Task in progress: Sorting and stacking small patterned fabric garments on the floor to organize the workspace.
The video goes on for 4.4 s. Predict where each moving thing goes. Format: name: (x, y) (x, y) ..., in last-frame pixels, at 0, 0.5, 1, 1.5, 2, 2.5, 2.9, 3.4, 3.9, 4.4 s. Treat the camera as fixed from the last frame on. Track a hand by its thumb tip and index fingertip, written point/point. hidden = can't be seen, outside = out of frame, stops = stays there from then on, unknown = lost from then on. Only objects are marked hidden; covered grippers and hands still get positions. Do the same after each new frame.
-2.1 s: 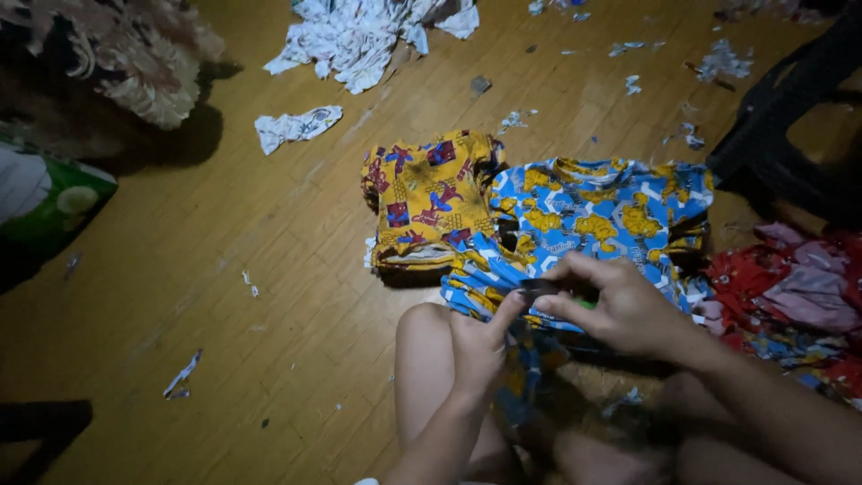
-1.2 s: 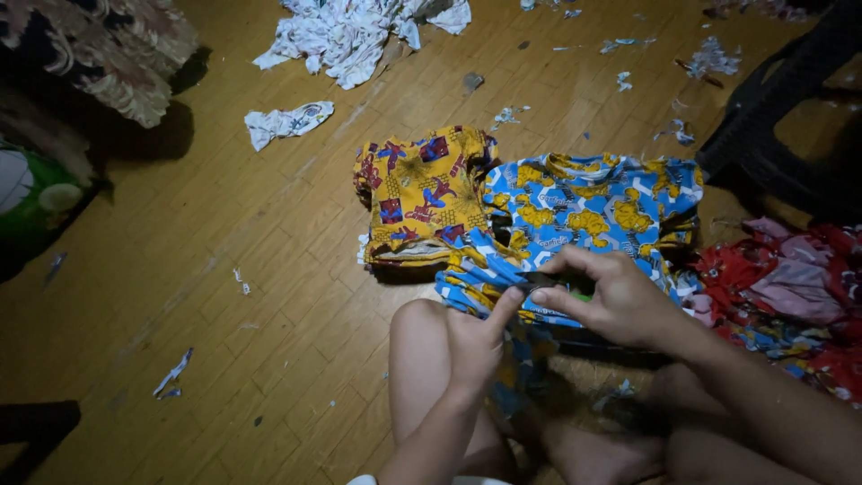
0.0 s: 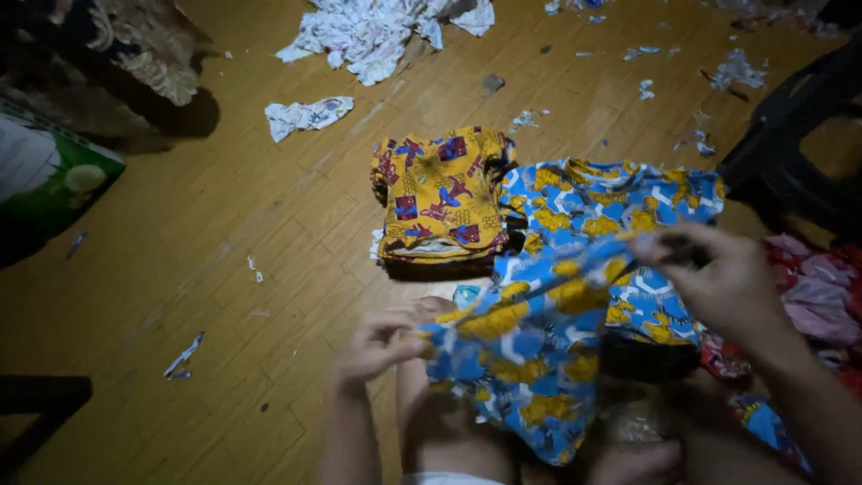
blue shirt with yellow cartoon print: (532, 344) (536, 371) (533, 344) (521, 330) (512, 340) (515, 322) (519, 323) (519, 328) (519, 330) (513, 337)
green and black thread snips: (680, 252) (575, 343) (570, 323) (565, 302) (566, 284) (592, 269) (582, 279) (581, 287) (579, 288) (575, 294)
left hand: (426, 350)/(431, 345) (525, 368)/(520, 356) (526, 342)/(530, 322) (501, 330)/(509, 298) (471, 304)/(518, 311) (490, 275)/(488, 279) (491, 280)/(509, 279) (492, 291)/(518, 277) (494, 295)/(516, 280) (494, 299)/(517, 283)
right hand: (643, 255)/(642, 242) (568, 370)/(556, 359) (573, 350)/(547, 325) (559, 330)/(549, 302) (548, 303)/(548, 294) (570, 283)/(572, 245) (565, 297)/(565, 266) (566, 304)/(568, 283) (566, 306)/(571, 280) (566, 310)/(569, 288)

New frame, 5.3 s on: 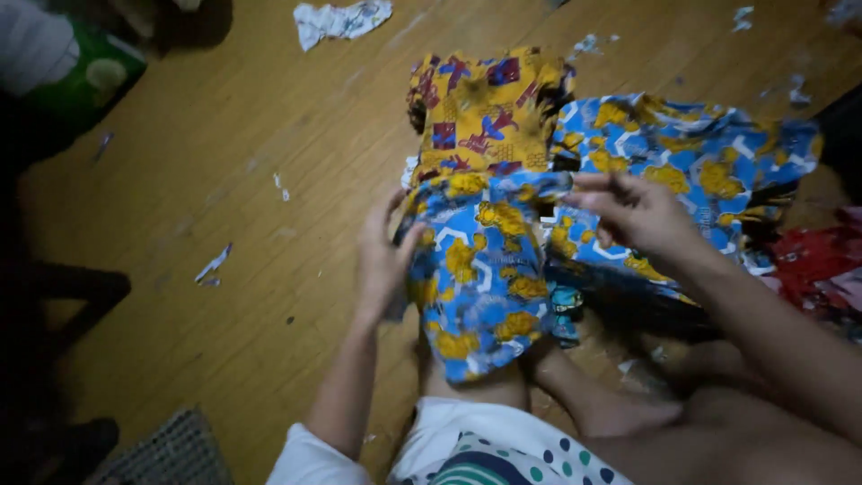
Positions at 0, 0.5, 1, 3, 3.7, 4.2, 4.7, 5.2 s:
blue shirt with yellow cartoon print: (481, 269) (475, 271) (508, 244) (730, 226) (692, 207) (674, 221) (670, 221) (674, 204)
green and black thread snips: (592, 245) (568, 247) (567, 215) hidden hidden hidden hidden hidden
left hand: (428, 228)/(404, 192) (459, 322)/(454, 324) (487, 156)/(523, 122) (608, 52)/(627, 40) (594, 252)/(589, 270) (576, 125)/(575, 125) (586, 119)/(572, 124) (637, 147)/(637, 118)
right hand: (587, 203)/(578, 183) (554, 268)/(558, 269) (542, 249)/(545, 190) outside (818, 354)/(789, 308) (821, 205)/(818, 198) (784, 185)/(779, 137) (689, 260)/(666, 240)

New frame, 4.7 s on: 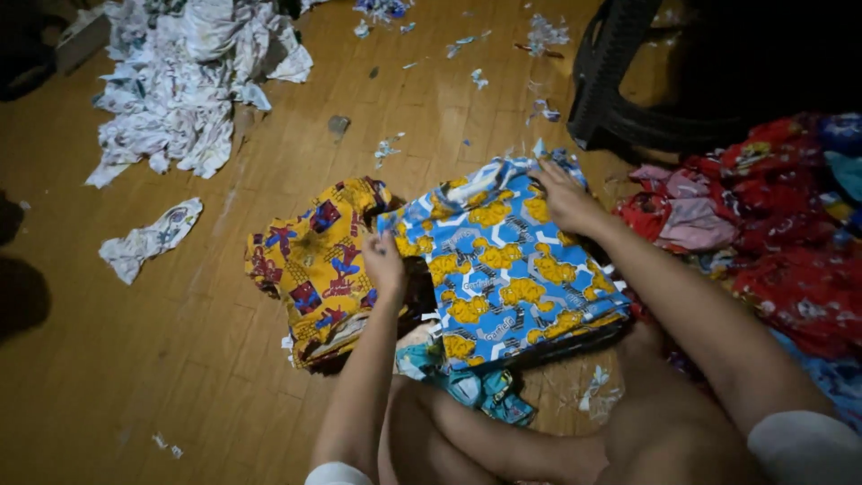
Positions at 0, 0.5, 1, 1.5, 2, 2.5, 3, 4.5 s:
blue shirt with yellow cartoon print: (505, 267) (542, 260) (433, 380) stops
blue shirt with yellow cartoon print: hidden hidden hidden hidden hidden outside (576, 299) (475, 424)
left hand: (387, 231)/(382, 237) (439, 232)/(425, 209) (409, 317)/(379, 295) (376, 328)/(354, 323) (358, 344)/(340, 338) (384, 332)/(373, 318) (484, 385)/(491, 361) (434, 382)/(457, 360)
right hand: (556, 201)/(528, 171) (529, 308)/(505, 298) (829, 225)/(829, 237) outside (827, 293)/(845, 272) outside (600, 170)/(627, 140) (482, 364)/(473, 358)

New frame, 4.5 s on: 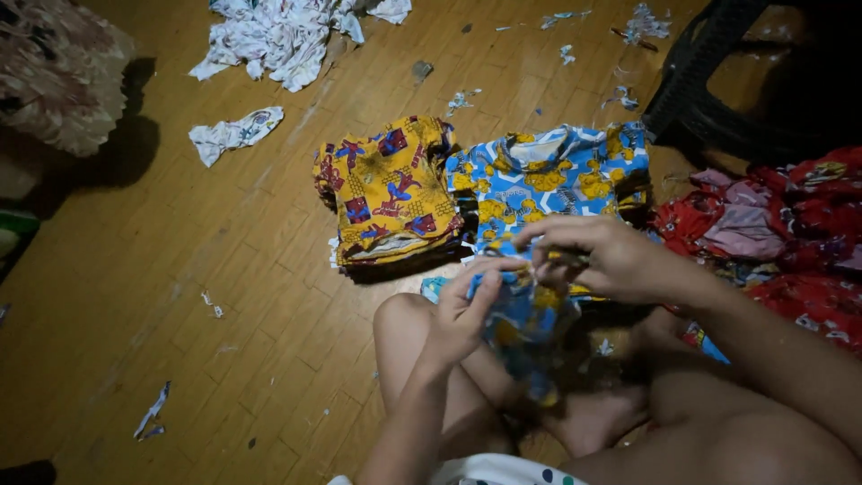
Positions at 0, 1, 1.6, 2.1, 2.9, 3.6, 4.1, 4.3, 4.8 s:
blue shirt with yellow cartoon print: (525, 321) (479, 348) (511, 350) (499, 306) (520, 289) (487, 306) stops
green and black thread snips: (566, 253) (542, 265) (543, 262) (544, 259) (574, 217) (547, 224) (518, 269) (519, 260) (520, 257)
left hand: (500, 275)/(523, 265) (435, 329)/(431, 313) (496, 310)/(494, 306) (511, 279)/(500, 289) (490, 295)/(502, 270) (470, 267)/(477, 245) (471, 268)/(472, 256) (479, 268)/(464, 256) (475, 269)/(460, 252)
right hand: (545, 274)/(538, 267) (528, 279)/(525, 292) (521, 312)/(515, 302) (523, 314)/(489, 226) (563, 255)/(560, 254) (538, 245)/(530, 207) (530, 286)/(515, 261) (532, 273)/(515, 251) (534, 272)/(517, 248)

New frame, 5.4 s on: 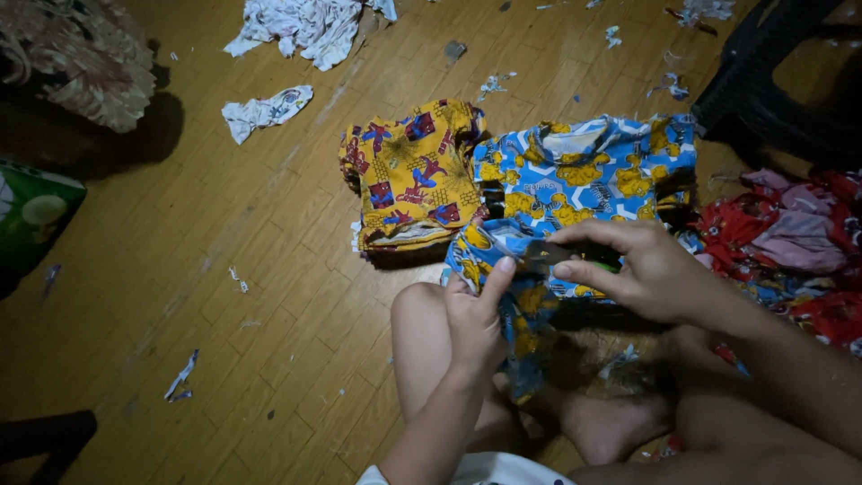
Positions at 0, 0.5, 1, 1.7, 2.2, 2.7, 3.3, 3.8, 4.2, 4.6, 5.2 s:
blue shirt with yellow cartoon print: (516, 296) (521, 294) (518, 291) (496, 338) (526, 293) (521, 337) (535, 297) (517, 326) (505, 299) stops
green and black thread snips: (555, 255) (552, 258) (590, 226) (592, 240) (570, 266) (553, 288) (593, 250) (596, 228) (592, 227) (562, 251) (587, 257)
left hand: (505, 264)/(507, 249) (527, 265)/(512, 246) (523, 267)/(513, 255) (510, 292)/(516, 281) (499, 291)/(500, 284) (521, 304)/(519, 293) (491, 307)/(510, 272) (461, 282)/(492, 270) (470, 271)/(488, 252) stops
right hand: (567, 277)/(556, 245) (565, 273)/(547, 248) (572, 245)/(563, 217) (543, 270)/(542, 204) (560, 315)/(546, 265) (546, 310)/(517, 283) (561, 273)/(565, 286) (562, 240)/(568, 210) (580, 258)/(569, 213) (560, 272)/(548, 242) (552, 293)/(533, 232)

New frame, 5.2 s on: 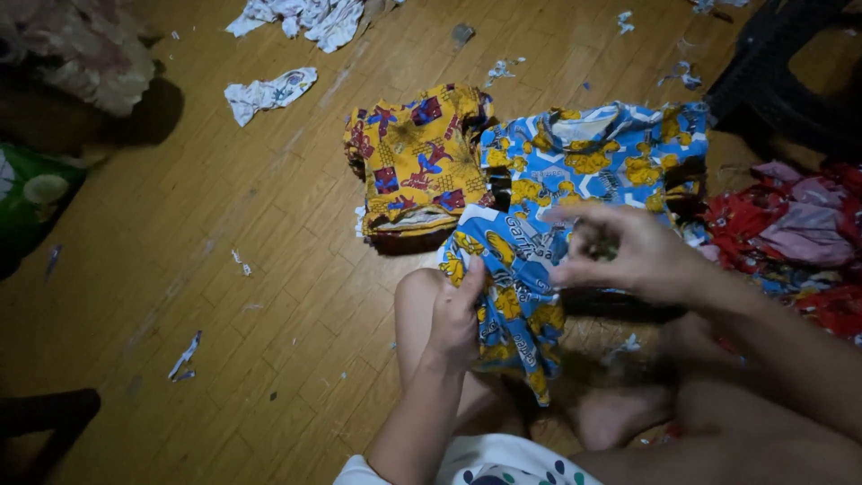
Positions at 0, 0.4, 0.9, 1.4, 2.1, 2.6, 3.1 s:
blue shirt with yellow cartoon print: (509, 290) (438, 308) (425, 318) (427, 289) (430, 205) (561, 164) (658, 85)
green and black thread snips: (599, 248) (568, 257) (537, 267) hidden hidden hidden hidden
left hand: (476, 264)/(498, 243) (381, 280)/(381, 281) (454, 308)/(451, 296) (375, 220)/(387, 207) (328, 154)/(321, 136) (382, 137)/(384, 127) (510, 88)/(502, 64)
right hand: (562, 283)/(544, 222) (532, 256)/(508, 220) (528, 286)/(520, 283) (507, 349)/(475, 310) (578, 232)/(558, 217) unknown

